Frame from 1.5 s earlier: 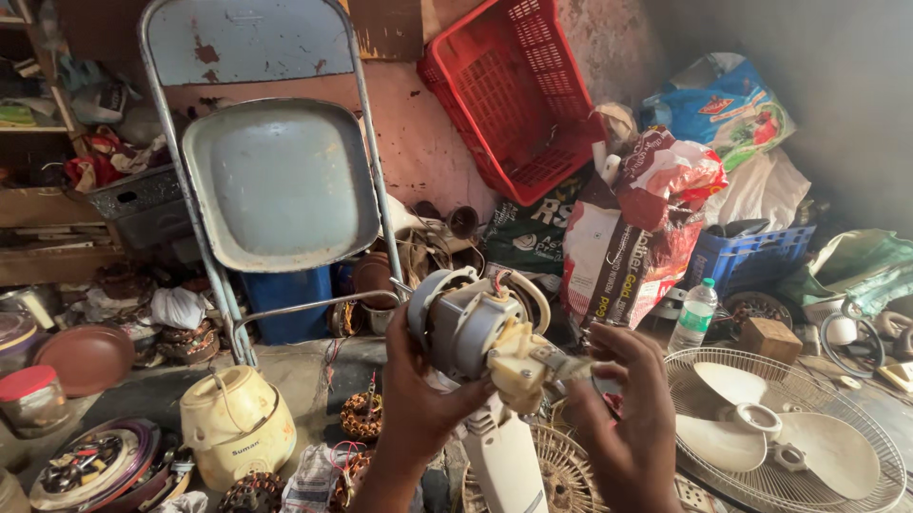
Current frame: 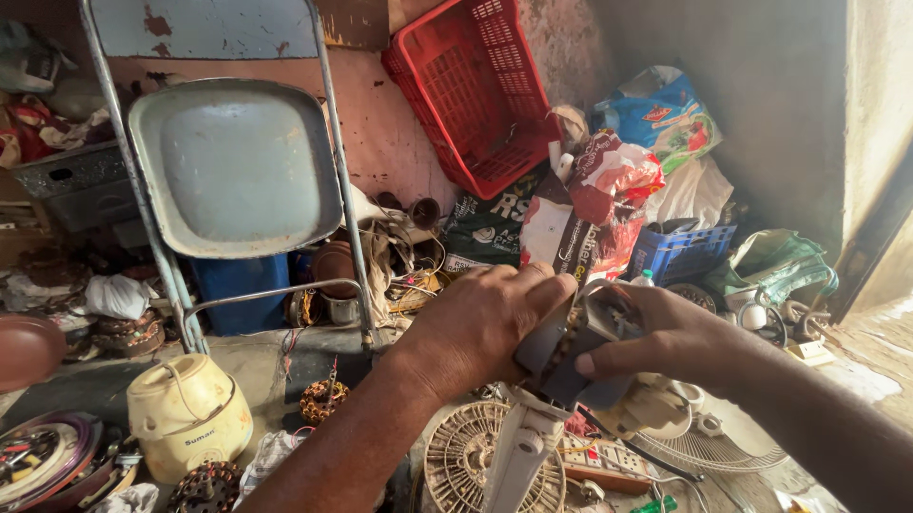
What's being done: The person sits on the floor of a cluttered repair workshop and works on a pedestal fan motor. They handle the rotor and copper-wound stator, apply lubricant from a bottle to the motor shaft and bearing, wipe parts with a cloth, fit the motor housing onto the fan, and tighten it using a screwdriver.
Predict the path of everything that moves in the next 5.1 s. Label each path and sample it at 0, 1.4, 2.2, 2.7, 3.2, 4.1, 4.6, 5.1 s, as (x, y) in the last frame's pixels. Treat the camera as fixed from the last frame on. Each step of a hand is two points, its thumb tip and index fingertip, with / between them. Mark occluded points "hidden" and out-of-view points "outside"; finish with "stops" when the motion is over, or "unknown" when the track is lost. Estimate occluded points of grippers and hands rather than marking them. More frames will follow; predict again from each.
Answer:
grey fan motor housing with rotor: (542, 335) (488, 319) (491, 346) (522, 349) (537, 358) (602, 380) (621, 379) (626, 385)
copper-wound stator with rear cover and gearbox: (606, 356) (659, 409) (640, 372) (627, 366) (624, 365) (782, 431) (811, 440) (824, 450)
left hand: (531, 362)/(563, 286) (477, 369)/(486, 273) (459, 366)/(486, 285) (488, 357)/(513, 288) (507, 359)/(529, 299) (638, 398)/(643, 355) (670, 407)/(664, 357) (698, 425)/(680, 365)
right hand: (586, 371)/(578, 328) (658, 397)/(722, 396) (639, 441)/(669, 321) (645, 432)/(640, 304) (626, 436)/(626, 301) (738, 497)/(763, 366) (740, 508)/(773, 363) (732, 504)/(756, 360)

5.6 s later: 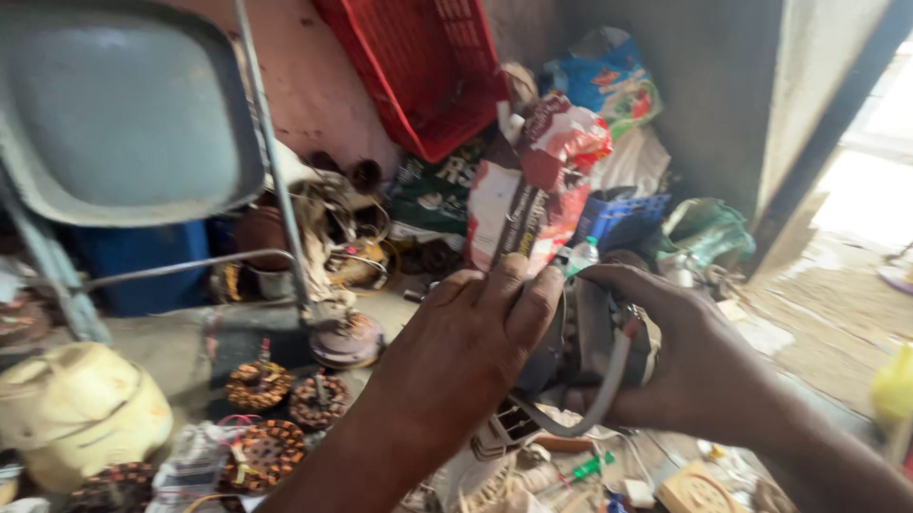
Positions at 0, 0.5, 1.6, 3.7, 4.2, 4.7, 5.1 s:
grey fan motor housing with rotor: (542, 342) (496, 296) (455, 287) hidden (458, 254) (446, 250) (469, 258)
copper-wound stator with rear cover and gearbox: (602, 339) (544, 296) (510, 300) hidden (500, 252) (496, 262) (506, 251)
left hand: (513, 340)/(550, 270) (471, 337)/(503, 241) (497, 362)/(453, 217) (341, 421)/(324, 405) outside (301, 406)/(294, 399) (469, 179)/(458, 171)
right hand: (570, 403)/(583, 271) (516, 359)/(518, 227) (545, 364)/(530, 251) unknown

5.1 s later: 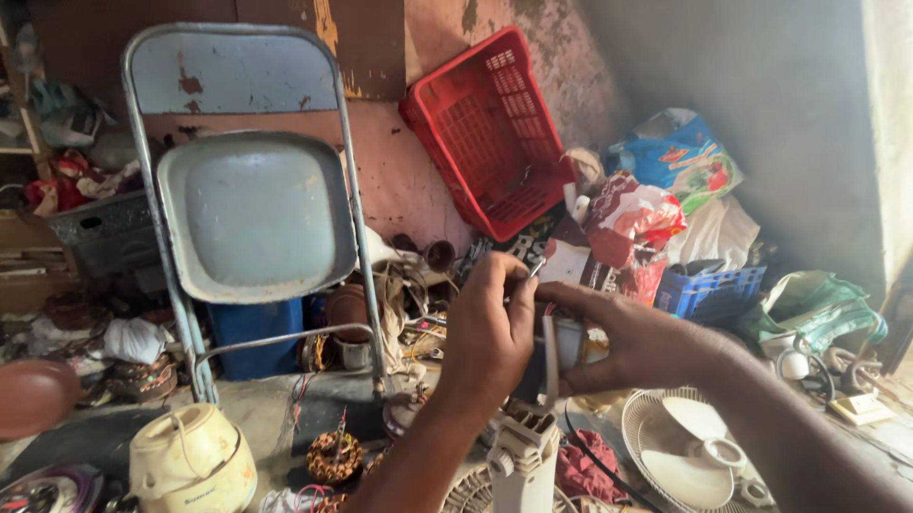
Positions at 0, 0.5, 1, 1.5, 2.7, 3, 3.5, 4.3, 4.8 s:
copper-wound stator with rear cover and gearbox: (565, 349) (575, 360) (574, 367) (568, 363) (569, 360) (572, 361) (556, 355) (553, 362) (565, 373)
long metal screw: (536, 266) (544, 281) (542, 290) (534, 303) hidden hidden hidden hidden hidden
left hand: (526, 283)/(516, 276) (537, 292)/(527, 290) (536, 293)/(527, 292) (527, 292)/(521, 290) (523, 286)/(517, 286) (523, 286)/(516, 288) (510, 284)/(501, 286) (520, 290)/(512, 291) (537, 301)/(529, 297)
right hand: (560, 394)/(526, 290) (557, 276)/(561, 276) (554, 288)/(553, 287) (545, 295)/(548, 285) (547, 297)/(538, 282) (545, 298)/(537, 281) (592, 332)/(595, 322) (558, 359)/(551, 335) (559, 364)/(558, 344)

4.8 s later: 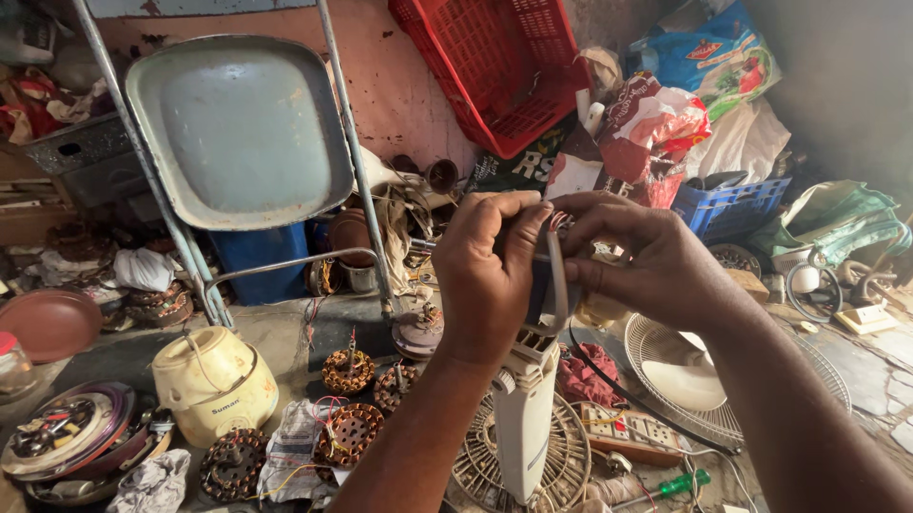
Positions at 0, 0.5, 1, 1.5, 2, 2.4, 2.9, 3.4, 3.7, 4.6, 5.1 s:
grey fan motor housing with rotor: (532, 282) (509, 260) (513, 258) (516, 258) (513, 258) (509, 263) (512, 258) (521, 261) (525, 262) (517, 260) (516, 256)
long metal screw: hidden (528, 252) (535, 255) (539, 257) (537, 258) (534, 262) (543, 261) (549, 259) (552, 260) (544, 260) (544, 259)
left hand: (540, 205)/(531, 201) (495, 248)/(490, 230) (506, 259)/(510, 235) (511, 262)/(510, 244) (512, 261)/(515, 251) (505, 287)/(509, 255) (511, 291)/(515, 263) (514, 259)/(522, 237) (521, 258)/(519, 236) (511, 256)/(514, 239) (507, 275)/(517, 247)
right hand: (562, 274)/(562, 254) (568, 274)/(565, 255) (570, 276)/(568, 257) (577, 277)/(576, 261) (574, 278)/(572, 260) (568, 282)/(567, 265) (577, 280)/(572, 260) (582, 270)/(589, 235) stops

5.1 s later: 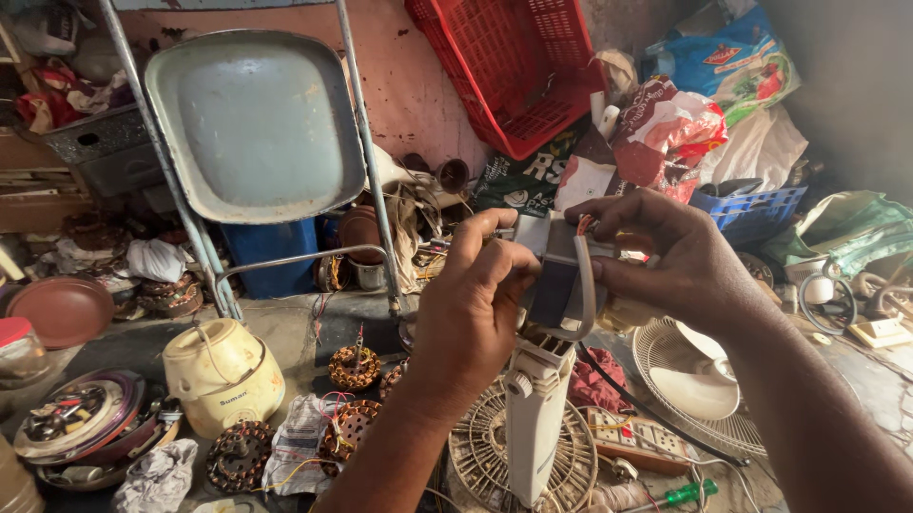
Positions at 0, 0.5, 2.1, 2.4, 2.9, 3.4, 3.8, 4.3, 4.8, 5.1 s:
grey fan motor housing with rotor: (531, 256) (532, 257) hidden hidden (467, 262) (508, 296) (488, 407) (489, 452) (501, 464) (510, 466)
copper-wound stator with rear cover and gearbox: (575, 282) (577, 284) hidden hidden (517, 276) (558, 302) (526, 414) (520, 461) (532, 468) (533, 473)
white plastic fan stand column: (535, 420) (535, 420) (535, 420) (535, 420) (535, 420) (533, 404) (578, 383) (543, 381) (533, 360) (542, 365)
right hand: (596, 270)/(604, 239) (596, 272)/(603, 241) outside outside (547, 510)/(544, 480) (500, 443)/(545, 380) (565, 419)/(584, 357) (556, 403)/(545, 358) (594, 412)/(587, 398) (549, 448)/(537, 415)

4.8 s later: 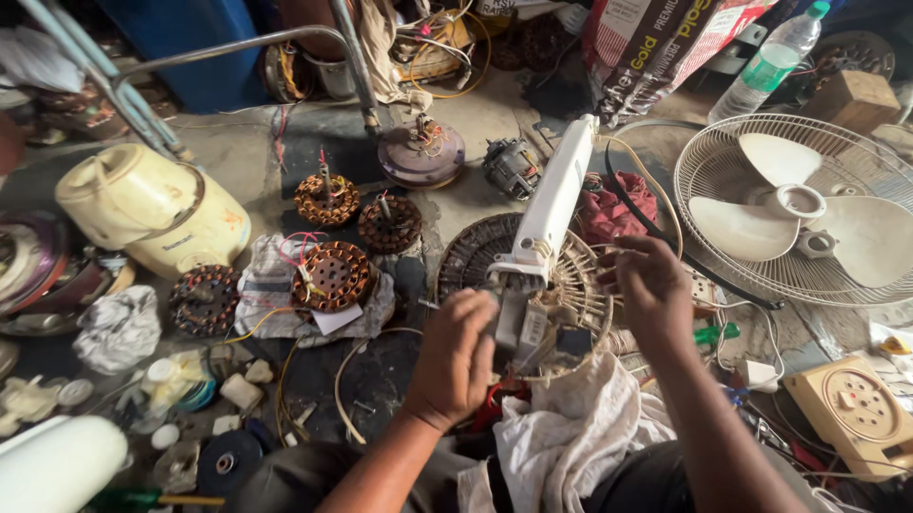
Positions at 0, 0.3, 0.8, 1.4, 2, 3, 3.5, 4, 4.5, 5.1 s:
grey fan motor housing with rotor: (499, 322) (510, 326) (528, 314) (482, 327) (481, 325) (475, 327) (477, 330) (454, 327) (455, 328) (464, 330)
copper-wound stator with rear cover and gearbox: (538, 328) (538, 335) (551, 321) (512, 331) (510, 330) (503, 333) (506, 336) (493, 340) (497, 339) (505, 336)
white plastic fan stand column: (553, 197) (571, 207) (589, 204) (570, 200) (567, 198) stops
long metal screw: hidden hidden hidden (519, 290) (506, 292) (493, 290) (497, 295) (485, 299) (489, 297) (496, 296)
left hand: (487, 335)/(491, 302) (520, 305)/(514, 280) (551, 299)/(542, 289) (490, 265)/(486, 257) (480, 273)/(482, 272) (476, 285)/(469, 284) (480, 293)/(473, 292) (467, 295)/(463, 301) (474, 292)/(470, 297) (479, 290)/(479, 294)
right hand: (622, 255)/(616, 237) (561, 300)/(549, 261) (553, 287)/(547, 292) (535, 301)/(531, 293) (529, 302)/(523, 288) (514, 302)/(522, 306) (516, 304)/(519, 305) (511, 307)/(513, 304) (509, 303)/(517, 304) (519, 301)/(516, 304)

